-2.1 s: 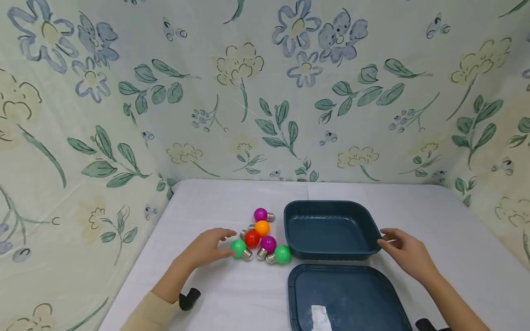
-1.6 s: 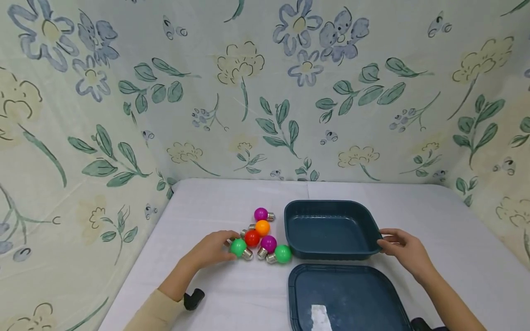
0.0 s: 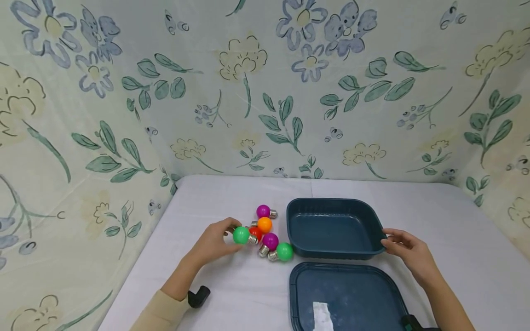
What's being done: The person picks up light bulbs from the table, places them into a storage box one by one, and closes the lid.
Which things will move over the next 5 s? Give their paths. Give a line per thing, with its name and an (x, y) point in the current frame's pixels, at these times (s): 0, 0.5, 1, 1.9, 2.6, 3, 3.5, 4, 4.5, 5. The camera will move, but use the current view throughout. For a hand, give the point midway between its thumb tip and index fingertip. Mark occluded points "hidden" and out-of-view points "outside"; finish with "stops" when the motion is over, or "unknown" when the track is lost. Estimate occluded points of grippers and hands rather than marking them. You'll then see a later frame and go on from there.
green light bulb: (243, 236) (252, 229) (266, 224) (300, 219) (311, 221) (319, 225) (325, 229) (330, 230) (336, 231) (341, 231)
left hand: (246, 239) (256, 231) (269, 227) (304, 222) (315, 223) (323, 227) (329, 231) (335, 233) (340, 234) (345, 233)

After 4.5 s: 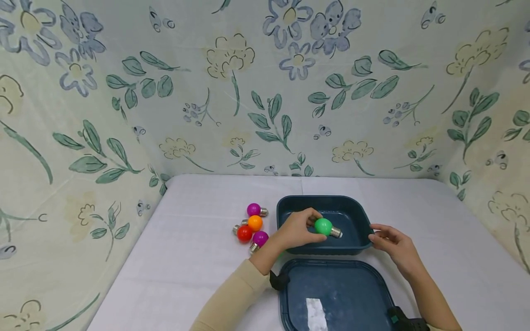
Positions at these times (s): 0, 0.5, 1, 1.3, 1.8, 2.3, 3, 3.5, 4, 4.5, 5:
green light bulb: (325, 227) (329, 227) (331, 226) (333, 226) (336, 231) (336, 232) (335, 235) stops
left hand: (329, 230) (333, 229) (337, 227) (338, 228) (342, 231) (341, 234) (340, 236) (340, 237) (340, 237) (337, 230) (332, 226)

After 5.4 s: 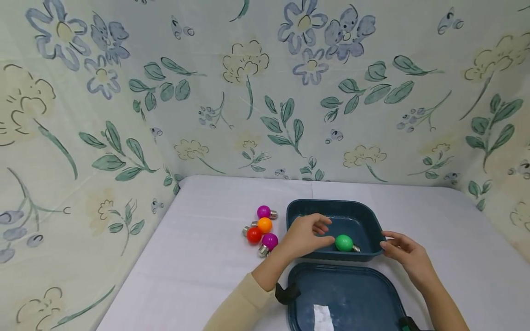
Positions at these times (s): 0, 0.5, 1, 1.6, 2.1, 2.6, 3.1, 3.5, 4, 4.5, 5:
left hand: (338, 233) (325, 235) (313, 233) (299, 237) (291, 240) (290, 242) (292, 251) (293, 259) (293, 259) (295, 258) (300, 253)

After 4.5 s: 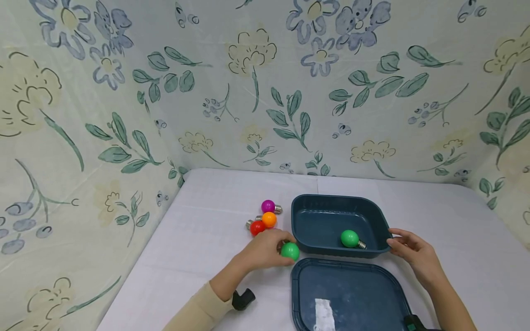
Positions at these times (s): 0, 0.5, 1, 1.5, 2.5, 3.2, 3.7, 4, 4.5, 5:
green light bulb: (290, 252) (295, 248) (304, 243) (314, 239) (327, 233) (334, 224) (337, 224) (337, 224) (340, 229) (341, 230)
left hand: (300, 255) (305, 251) (315, 247) (325, 241) (337, 235) (344, 225) (346, 224) (347, 223) (351, 227) (351, 229)

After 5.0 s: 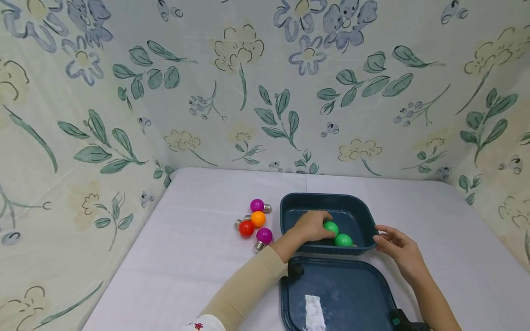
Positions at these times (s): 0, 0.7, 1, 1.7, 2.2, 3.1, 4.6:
left hand: (339, 227) (331, 220) (323, 219) (308, 225) (279, 228) (269, 234) (274, 240)

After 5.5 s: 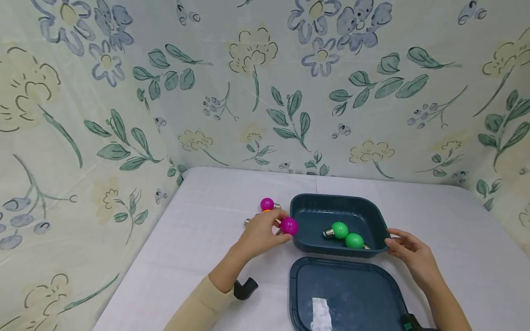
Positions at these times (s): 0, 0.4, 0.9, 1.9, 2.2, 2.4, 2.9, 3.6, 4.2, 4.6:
purple light bulb: (288, 226) (297, 226) (304, 224) (318, 219) (320, 220) (322, 220) stops
left hand: (294, 229) (303, 227) (312, 225) (325, 220) (327, 221) (328, 221) stops

